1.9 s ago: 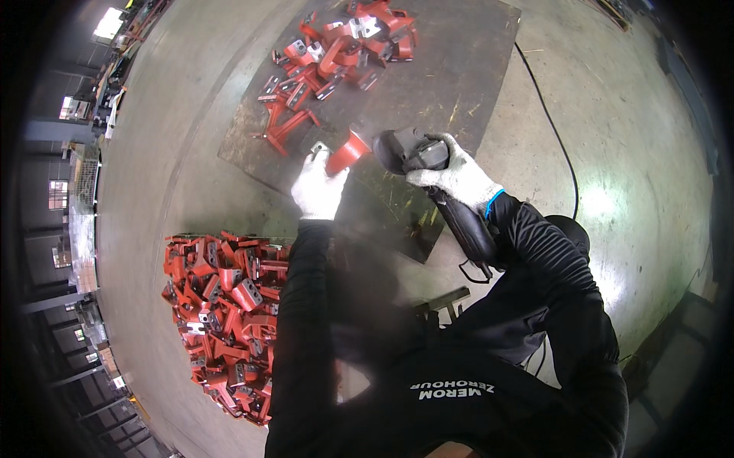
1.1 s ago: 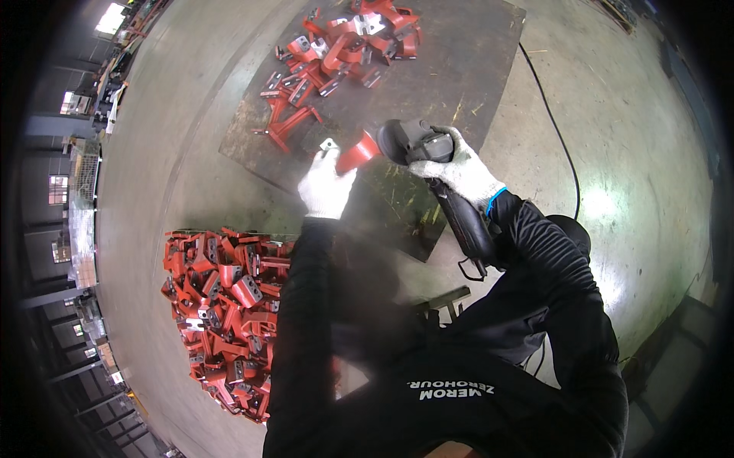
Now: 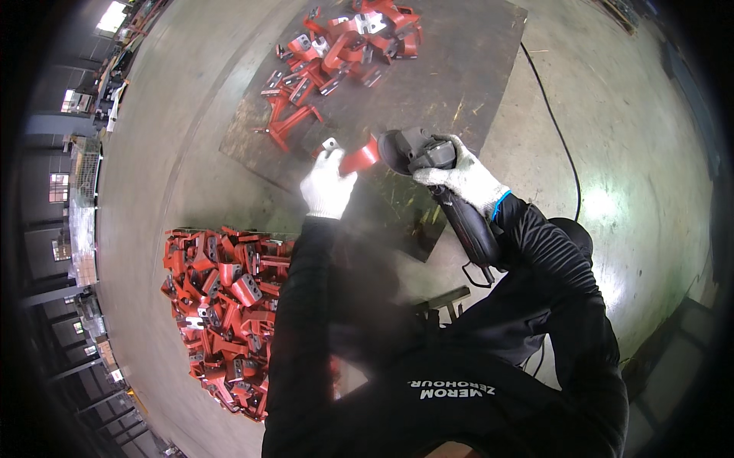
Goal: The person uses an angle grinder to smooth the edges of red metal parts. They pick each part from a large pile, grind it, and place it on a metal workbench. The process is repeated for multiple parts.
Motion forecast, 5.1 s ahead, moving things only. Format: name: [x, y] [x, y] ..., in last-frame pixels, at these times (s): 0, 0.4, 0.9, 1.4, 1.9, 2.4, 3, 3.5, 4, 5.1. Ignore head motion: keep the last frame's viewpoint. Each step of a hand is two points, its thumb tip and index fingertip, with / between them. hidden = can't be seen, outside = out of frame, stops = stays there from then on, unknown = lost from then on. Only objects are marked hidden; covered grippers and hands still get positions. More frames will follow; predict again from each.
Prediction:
black angle grinder: [446, 191] [445, 195] [454, 188] [449, 179] [438, 170] [444, 183] [429, 158] [427, 159] [430, 157] [457, 166]
red metal bracket: [352, 158] [347, 157] [349, 154] [347, 168] [381, 181] [366, 170] [403, 175] [400, 176] [387, 163] [360, 158]
left hand: [353, 171]/[338, 151] [346, 169]/[333, 148] [354, 166]/[334, 146] [343, 161]/[330, 152] [365, 174]/[372, 172] [343, 169]/[356, 164] [371, 166]/[389, 162] [370, 164]/[388, 160] [363, 164]/[378, 157] [335, 159]/[351, 152]
right hand: [419, 176]/[430, 142] [418, 180]/[427, 146] [436, 165]/[435, 148] [423, 150]/[439, 125] [413, 143]/[434, 112] [421, 157]/[435, 126] [420, 169]/[422, 124] [418, 170]/[419, 127] [423, 171]/[423, 122] [431, 150]/[454, 113]

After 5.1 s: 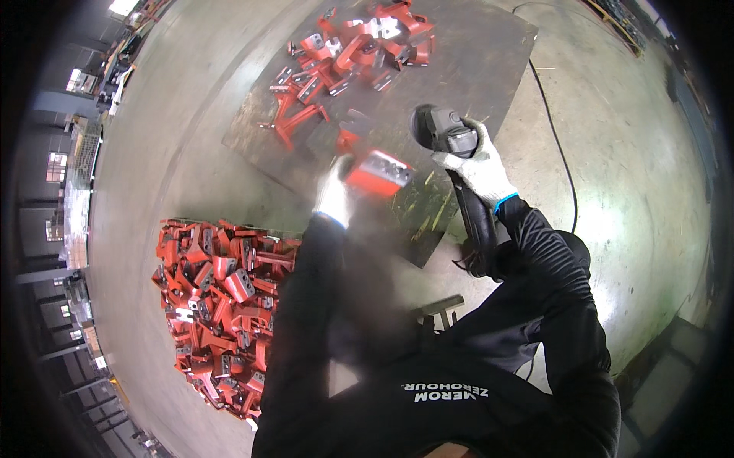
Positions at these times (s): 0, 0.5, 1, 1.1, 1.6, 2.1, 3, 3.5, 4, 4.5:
black angle grinder: [461, 174] [430, 190] [449, 182] [440, 185] [445, 194] [433, 173] [432, 186] [434, 186] [458, 171] [468, 183]
red metal bracket: [365, 160] [346, 167] [352, 162] [353, 162] [346, 153] [356, 155] [349, 152] [342, 150] [361, 156] [390, 180]
left hand: [340, 159]/[356, 154] [333, 155]/[337, 156] [336, 153]/[340, 150] [336, 153]/[342, 151] [322, 154]/[335, 149] [337, 155]/[347, 153] [330, 155]/[342, 152] [328, 151]/[342, 150] [338, 154]/[350, 152] [385, 192]/[371, 174]
right hand: [437, 157]/[462, 123] [406, 200]/[419, 148] [423, 173]/[438, 130] [419, 174]/[431, 131] [427, 179]/[433, 148] [404, 178]/[427, 127] [413, 195]/[427, 145] [414, 196]/[427, 142] [431, 162]/[457, 120] [445, 180]/[463, 145]

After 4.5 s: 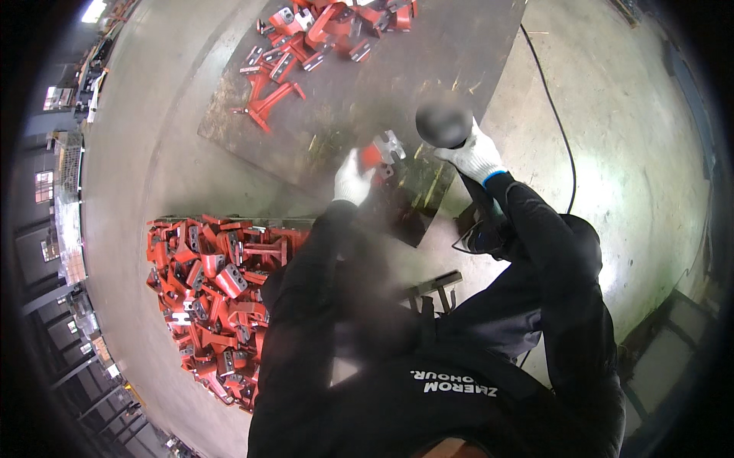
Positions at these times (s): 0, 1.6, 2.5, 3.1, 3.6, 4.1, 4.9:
black angle grinder: [461, 157] [427, 196] [428, 184] [403, 163] [416, 191] [413, 171] [406, 156]
red metal bracket: [376, 156] [359, 161] [367, 159] stops
left hand: [372, 169]/[355, 151] [355, 167]/[345, 146] [364, 162]/[356, 141] stops
right hand: [435, 155]/[454, 116] [399, 178]/[417, 156] [412, 192]/[424, 159] [384, 155]/[395, 133] [405, 198]/[406, 163] [403, 184]/[408, 147] [399, 160]/[398, 128]

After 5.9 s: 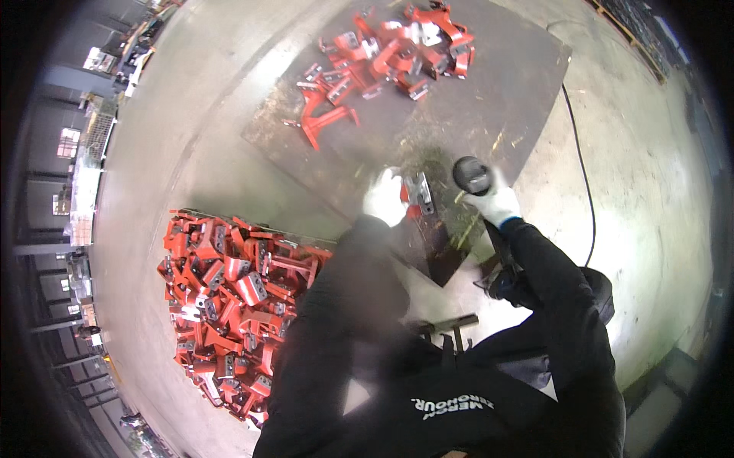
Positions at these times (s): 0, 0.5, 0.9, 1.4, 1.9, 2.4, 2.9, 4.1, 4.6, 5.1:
black angle grinder: [484, 204] [555, 198] [552, 183] [542, 187] [530, 183] [535, 193] [486, 216] [488, 235] [479, 231] [480, 238]
red metal bracket: hidden hidden hidden hidden [228, 306] [223, 277] [292, 199] [384, 168] [388, 175] [385, 176]
left hand: [403, 203]/[400, 181] [387, 32]/[369, 20] [272, 266]/[265, 262] [233, 318]/[229, 325] [226, 307]/[205, 305] [228, 289]/[214, 285] [289, 216]/[269, 194] [390, 186]/[363, 167] stops
right hand: [469, 198]/[488, 166] [558, 147]/[554, 155] [551, 136]/[547, 142] [535, 147]/[534, 144] [522, 144]/[523, 144] [528, 155]/[526, 157] [467, 193]/[483, 164] [471, 208]/[477, 188] [458, 213]/[476, 172] [460, 221]/[473, 181]

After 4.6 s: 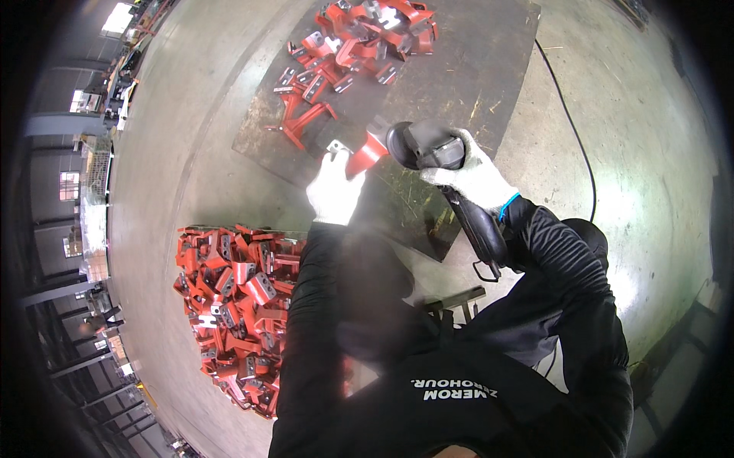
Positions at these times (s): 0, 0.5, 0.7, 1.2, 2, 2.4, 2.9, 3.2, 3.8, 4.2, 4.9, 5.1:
black angle grinder: [454, 192] [456, 199] [455, 195] [459, 197] [453, 188] [456, 188] [460, 195] [455, 191] [466, 185] [471, 204] [462, 177] [462, 179]
red metal bracket: [361, 156] [358, 156] [361, 156] [357, 149] [369, 162] [372, 162] [366, 160] [366, 163] [373, 160] [355, 144] [400, 182] [400, 184]
left hand: [366, 168]/[344, 152] [362, 169]/[341, 152] [367, 170]/[346, 151] [361, 164]/[336, 146] [369, 176]/[353, 156] [370, 178]/[356, 156] [366, 176]/[351, 155] [369, 177]/[355, 157] [365, 177]/[355, 157] [350, 161]/[332, 148] [386, 166]/[393, 170] [385, 167]/[391, 169]
right hand: [427, 177]/[443, 135] [429, 184]/[441, 145] [428, 181]/[440, 140] [431, 180]/[444, 142] [427, 173]/[438, 134] [430, 175]/[441, 134] [432, 180]/[442, 141] [429, 178]/[438, 137] [444, 155]/[448, 136] [449, 182]/[447, 159] [435, 149]/[450, 112] [437, 147]/[453, 115]

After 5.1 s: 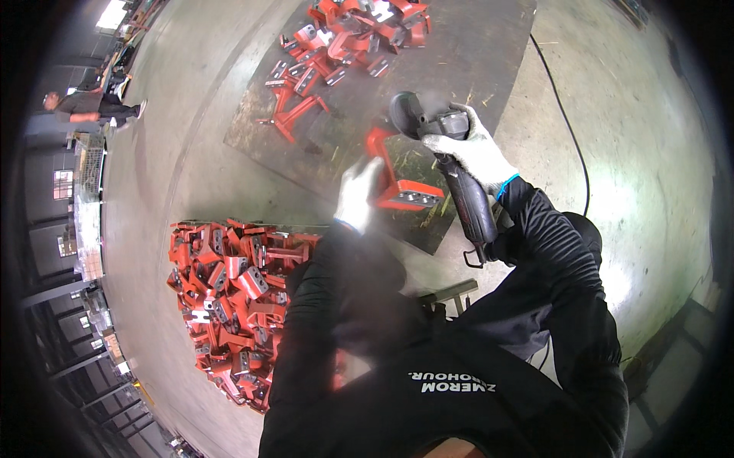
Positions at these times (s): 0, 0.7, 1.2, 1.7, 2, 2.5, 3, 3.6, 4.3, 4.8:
black angle grinder: [453, 171] [440, 152] [438, 155] [432, 150] [432, 151] [436, 151] [454, 160] [444, 174] [453, 190] [447, 174]
red metal bracket: [391, 176] [393, 162] [390, 158] [405, 171] [409, 173] [408, 170] [355, 156] [350, 158] [352, 151] [358, 145]
left hand: [375, 159]/[382, 161] [387, 178]/[395, 158] [378, 173]/[390, 154] [380, 164]/[395, 160] [379, 156]/[400, 155] [382, 155]/[399, 154] [336, 147]/[342, 146] [333, 148]/[331, 142] [328, 148]/[341, 142] [335, 146]/[347, 142]
right hand: [428, 139]/[444, 107] [430, 166]/[439, 115] [433, 167]/[435, 119] [432, 156]/[427, 119] [440, 159]/[425, 113] [432, 162]/[429, 118] [429, 170]/[447, 114] [427, 188]/[434, 134] [430, 180]/[437, 136] [424, 174]/[436, 128]

